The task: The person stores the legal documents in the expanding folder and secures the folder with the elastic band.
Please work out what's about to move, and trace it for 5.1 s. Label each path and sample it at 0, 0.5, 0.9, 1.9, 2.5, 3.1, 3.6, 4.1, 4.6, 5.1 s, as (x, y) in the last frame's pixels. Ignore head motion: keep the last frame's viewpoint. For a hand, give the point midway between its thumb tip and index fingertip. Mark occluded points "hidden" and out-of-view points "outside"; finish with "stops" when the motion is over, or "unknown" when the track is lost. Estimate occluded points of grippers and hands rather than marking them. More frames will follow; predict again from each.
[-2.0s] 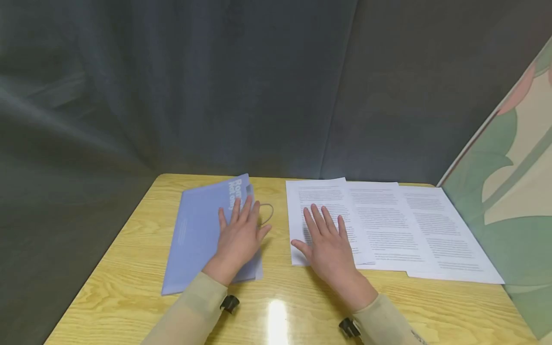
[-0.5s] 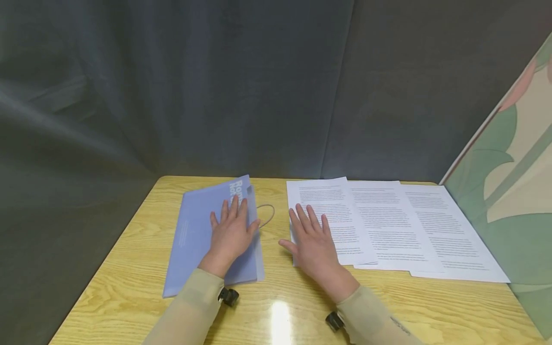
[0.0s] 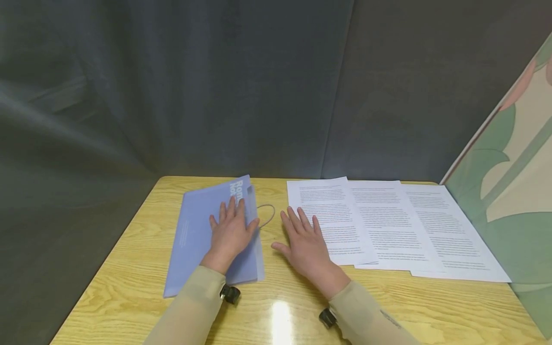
blue expanding folder: (215, 237) (215, 237) (215, 237) (215, 236) (215, 236) (217, 236) (220, 235) (227, 233) (232, 233) (232, 233)
left hand: (256, 210) (254, 212) (255, 212) (252, 214) (247, 212) (240, 214) (229, 210) (226, 207) (225, 203) (224, 201)

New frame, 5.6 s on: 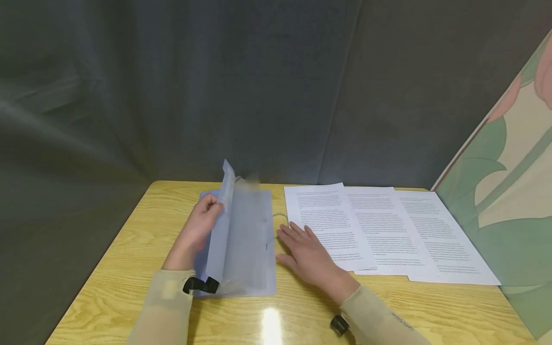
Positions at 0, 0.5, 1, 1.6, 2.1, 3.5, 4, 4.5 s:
blue expanding folder: (233, 240) (233, 240) (233, 240) (233, 239) (232, 239) (233, 238) (240, 237) (244, 237)
left hand: (224, 207) (225, 207) (226, 207) (225, 206) (226, 206) (226, 206) (231, 204) (237, 204)
right hand: (284, 244) (315, 221) (342, 215) (359, 212) (360, 215) (356, 225) (361, 225) (362, 217)

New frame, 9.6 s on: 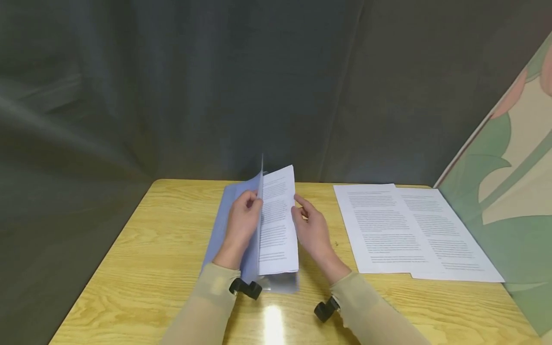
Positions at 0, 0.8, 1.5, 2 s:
right hand: (301, 200) (289, 206) (296, 204) (324, 203)

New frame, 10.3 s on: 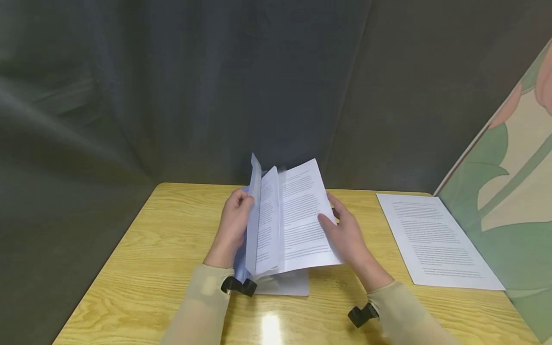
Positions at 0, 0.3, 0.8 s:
right hand: (331, 203) (320, 206) (309, 210)

